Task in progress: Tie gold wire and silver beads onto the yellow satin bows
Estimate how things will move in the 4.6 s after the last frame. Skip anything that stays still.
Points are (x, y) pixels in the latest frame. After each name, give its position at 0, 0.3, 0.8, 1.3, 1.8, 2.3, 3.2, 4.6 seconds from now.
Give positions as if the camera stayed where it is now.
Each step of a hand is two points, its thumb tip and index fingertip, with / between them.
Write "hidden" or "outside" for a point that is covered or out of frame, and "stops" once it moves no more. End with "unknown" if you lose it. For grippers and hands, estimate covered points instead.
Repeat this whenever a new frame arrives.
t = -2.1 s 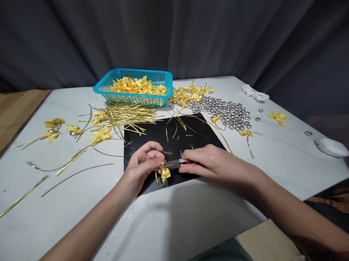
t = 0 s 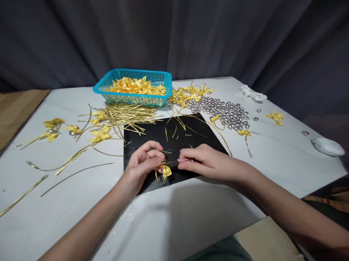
right hand: (178, 167)/(187, 169) (179, 167)/(188, 170) (178, 167)/(189, 170) (179, 166)/(190, 171) (180, 164)/(191, 168) (177, 162)/(192, 168) (177, 162)/(193, 167) (178, 165)/(195, 167)

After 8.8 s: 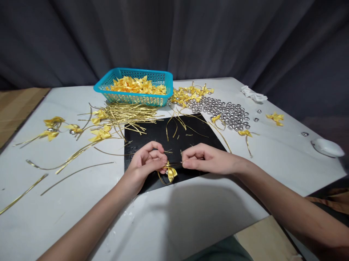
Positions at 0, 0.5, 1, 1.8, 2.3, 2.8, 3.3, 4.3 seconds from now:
yellow satin bow with gold wire and silver bead: (171, 173) (171, 172) (170, 172) (171, 172) (170, 170) (171, 159) (171, 153) (170, 159)
pink-handled thread snips: (182, 162) (182, 161) (182, 162) (182, 162) (184, 152) (182, 141) stops
left hand: (171, 161)/(163, 154) (170, 160)/(163, 153) (170, 160)/(162, 152) (170, 159)/(162, 153) (170, 159)/(161, 152) (172, 156)/(160, 152) (171, 153)/(157, 152) (174, 161)/(162, 158)
right hand: (180, 168)/(193, 170) (181, 164)/(197, 167) (179, 166)/(195, 169) (180, 166)/(195, 169) (181, 148)/(193, 157) (173, 158)/(183, 160) (173, 161)/(179, 158) (176, 158)/(177, 161)

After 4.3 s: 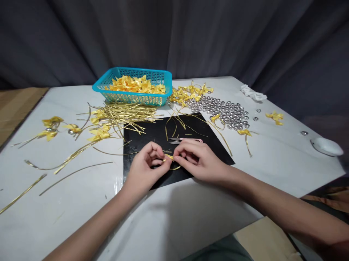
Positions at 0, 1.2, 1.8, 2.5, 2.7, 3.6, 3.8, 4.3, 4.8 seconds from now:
yellow satin bow with gold wire and silver bead: (169, 158) (172, 156) (172, 157) (173, 155) (172, 154) (179, 163) (180, 162) (174, 158) (174, 158)
left hand: (173, 161)/(161, 158) (172, 155)/(163, 151) (172, 153)/(169, 150) (171, 153)/(169, 157) (170, 150)/(168, 156) (178, 162)/(174, 163) (181, 163)/(173, 160) (176, 156)/(167, 154) (179, 162)/(169, 154)
right hand: (175, 158)/(177, 160) (174, 160)/(177, 157) (173, 161)/(172, 155) (179, 158)/(183, 153) (180, 157)/(184, 153) (175, 156)/(178, 154) (175, 156)/(176, 150) (176, 160)/(177, 157) (176, 159)/(176, 156)

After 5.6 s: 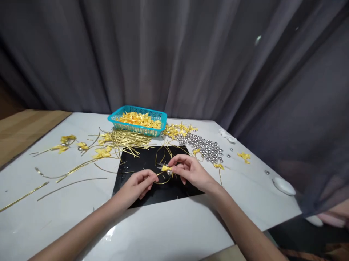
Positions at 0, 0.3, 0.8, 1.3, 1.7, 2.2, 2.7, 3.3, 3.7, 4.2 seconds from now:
yellow satin bow with gold wire and silver bead: (166, 170) (177, 152) (181, 126) hidden hidden hidden hidden hidden hidden hidden
thin gold wire strand: hidden hidden hidden (149, 175) (149, 175) (150, 174) (143, 167) (73, 180) hidden hidden
left hand: (159, 175)/(156, 185) (156, 169)/(158, 173) (154, 171)/(154, 177) (131, 170)/(136, 158) (135, 172)/(139, 169) (147, 170)/(144, 175) (141, 164)/(139, 169) (49, 183)/(53, 189) unknown
right hand: (167, 170)/(167, 168) (179, 151)/(177, 152) (180, 130)/(180, 131) (181, 169)/(176, 158) (188, 161)/(184, 156) (186, 165)/(181, 167) (165, 172)/(162, 161) (87, 179)/(85, 179) outside unknown

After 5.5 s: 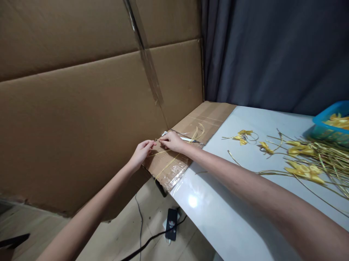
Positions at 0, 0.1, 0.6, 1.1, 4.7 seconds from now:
left hand: (158, 141)/(156, 146) (157, 140)/(155, 146) (157, 139)/(158, 143) (146, 139)/(146, 144) (160, 157)/(157, 157)
right hand: (156, 142)/(161, 146) (157, 143)/(162, 147) (160, 146)/(162, 150) (180, 122)/(181, 122) (197, 129)/(197, 127)

